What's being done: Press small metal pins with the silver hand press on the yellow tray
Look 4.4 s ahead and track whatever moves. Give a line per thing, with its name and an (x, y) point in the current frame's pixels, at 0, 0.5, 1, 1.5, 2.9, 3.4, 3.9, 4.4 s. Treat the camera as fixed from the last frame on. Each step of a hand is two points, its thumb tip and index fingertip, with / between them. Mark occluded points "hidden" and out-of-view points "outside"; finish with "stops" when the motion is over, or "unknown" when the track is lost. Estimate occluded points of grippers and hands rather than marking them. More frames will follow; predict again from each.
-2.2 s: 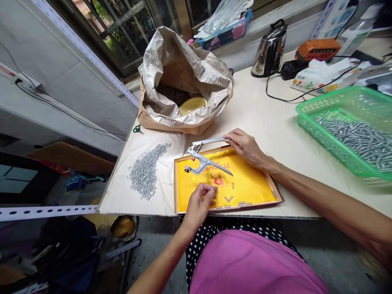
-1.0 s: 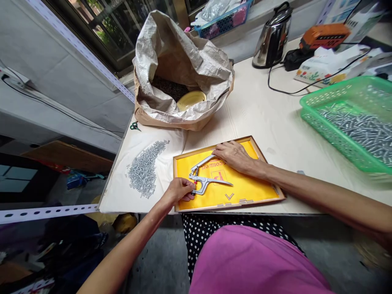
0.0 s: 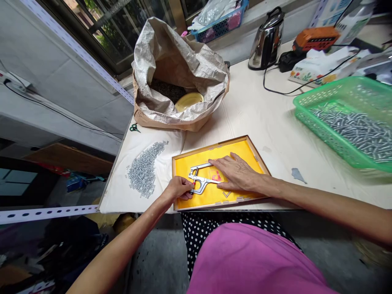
silver hand press: (204, 179) (211, 177) (211, 174) (203, 174) (209, 181) (204, 159) (206, 178) (206, 178)
small metal pin: hidden hidden hidden hidden hidden (179, 177) (191, 181) (195, 183)
left hand: (197, 186)/(192, 191) (212, 182)/(213, 167) (210, 177)/(210, 173) (221, 189)/(222, 188) (165, 150)/(168, 150) (182, 175)/(179, 177) (191, 180)/(190, 178) (196, 183)/(194, 183)
right hand: (218, 183)/(210, 163) (218, 183)/(210, 165) (214, 175)/(213, 168) (217, 158)/(217, 159) (217, 160)/(220, 162) (223, 146)/(221, 147) (217, 156)/(219, 156) (217, 155)/(218, 155)

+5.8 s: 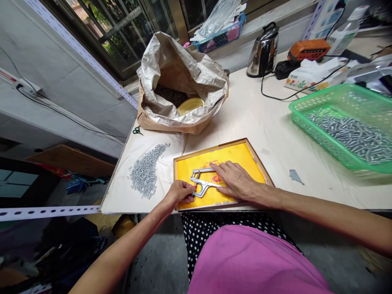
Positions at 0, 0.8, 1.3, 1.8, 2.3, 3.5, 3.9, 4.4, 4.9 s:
silver hand press: (205, 182) (208, 174) (203, 172) (211, 182) (210, 181) (206, 182) (207, 181) (207, 182) (204, 180)
small metal pin: hidden hidden hidden hidden (172, 156) (197, 188) (197, 188) (197, 189) hidden
left hand: (196, 188)/(194, 192) (210, 175)/(206, 173) (221, 185)/(218, 185) (161, 158)/(163, 159) (170, 160)/(173, 160) (200, 186)/(198, 190) (198, 186)/(198, 191) (198, 187)/(198, 191) (203, 188)/(195, 173)
right hand: (218, 185)/(210, 166) (210, 174)/(212, 172) (218, 158)/(219, 160) (225, 162)/(227, 166) (218, 161)/(224, 163) (212, 158)/(216, 158) (212, 159)/(210, 158) (218, 187)/(209, 158) (216, 180)/(208, 160)

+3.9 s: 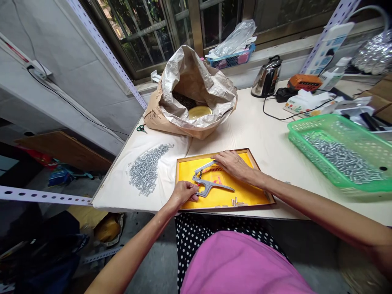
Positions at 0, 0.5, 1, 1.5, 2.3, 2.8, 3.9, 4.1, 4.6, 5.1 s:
silver hand press: (208, 183) (208, 184) (206, 182) (206, 177) (204, 178) (210, 164) (215, 178) (217, 181) (215, 186) (213, 183)
left hand: (199, 188)/(199, 192) (199, 189)/(198, 192) (204, 190)/(198, 174) (204, 180)/(205, 168) (205, 184)/(205, 184) (190, 184)/(191, 184) (164, 154)/(165, 155) (164, 156)/(164, 156) (163, 155)/(165, 156) (201, 184)/(201, 186)
right hand: (216, 162)/(214, 162) (218, 190)/(213, 162) (218, 183)/(212, 164) (211, 178)/(209, 169) (207, 170)/(208, 166) (231, 155)/(233, 157) unknown

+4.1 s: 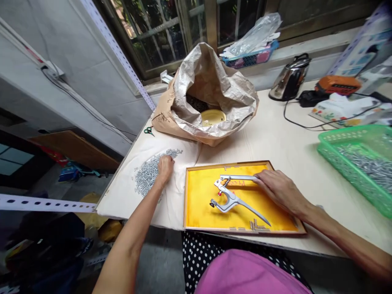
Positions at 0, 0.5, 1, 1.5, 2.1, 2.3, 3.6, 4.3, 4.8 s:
silver hand press: (233, 198) (231, 203) (229, 201) (229, 201) (229, 202) (228, 202) (228, 207) (227, 200) (225, 193)
small metal pin: hidden hidden (217, 201) (216, 206) (216, 208) (216, 208) (214, 211) hidden hidden
left hand: (173, 162)/(173, 162) (172, 162)/(173, 163) (215, 201)/(215, 202) (216, 204)/(215, 206) (216, 207)/(215, 210) (216, 208)/(214, 210) (216, 209)/(212, 213) (227, 204)/(227, 186) (227, 198)/(223, 192)
right hand: (255, 182)/(255, 182) (244, 183)/(248, 186) (243, 179)/(246, 181) (243, 180)/(247, 181) (243, 181)/(244, 183) (242, 181)/(243, 183) (240, 217)/(235, 184) (232, 204)/(228, 183) (231, 195)/(231, 193)

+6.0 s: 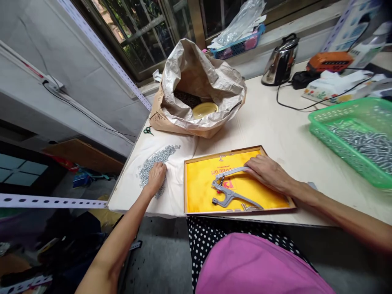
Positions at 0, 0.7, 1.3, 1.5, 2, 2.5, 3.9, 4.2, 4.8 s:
silver hand press: (230, 192) (234, 175) (224, 183) (225, 183) (224, 184) (224, 185) (227, 179) (226, 179) (219, 176)
small metal pin: hidden (194, 173) (213, 186) (213, 188) (213, 189) (213, 191) hidden hidden hidden
left hand: (164, 169)/(166, 173) (194, 175)/(192, 174) (215, 186)/(212, 188) (216, 186)/(213, 190) (216, 190)/(213, 192) (213, 191)/(213, 193) (227, 185)/(227, 172) (225, 180)/(223, 180) (230, 189)/(231, 189)
right hand: (244, 170)/(247, 171) (258, 155)/(263, 157) (237, 163)/(241, 163) (236, 162)/(240, 162) (232, 171)/(230, 159) (236, 193)/(229, 165) (233, 182)/(230, 170) (232, 177)/(232, 179) (236, 165)/(234, 167)

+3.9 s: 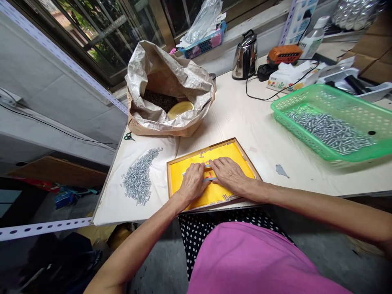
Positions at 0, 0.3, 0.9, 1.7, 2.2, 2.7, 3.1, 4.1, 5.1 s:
silver hand press: (208, 175) (206, 175) (200, 173) (203, 182) (202, 181) (206, 164) (206, 166) (202, 179) (203, 185)
small metal pin: hidden hidden hidden hidden (155, 178) hidden hidden (193, 186) (193, 190)
left hand: (208, 180)/(207, 168) (206, 176)/(204, 177) (210, 184)/(212, 183) (143, 181)/(146, 184) (154, 180)/(155, 182) (187, 181)/(185, 184) (182, 186)/(185, 189) (195, 185)/(192, 189) (199, 191)/(193, 195)
right hand: (213, 176)/(209, 166) (211, 172)/(213, 174) (214, 160)/(214, 162) (215, 160)/(215, 163) (214, 160)/(215, 162) (223, 145)/(224, 146) (224, 144)/(225, 145) (210, 156)/(212, 156) (217, 190)/(207, 166)

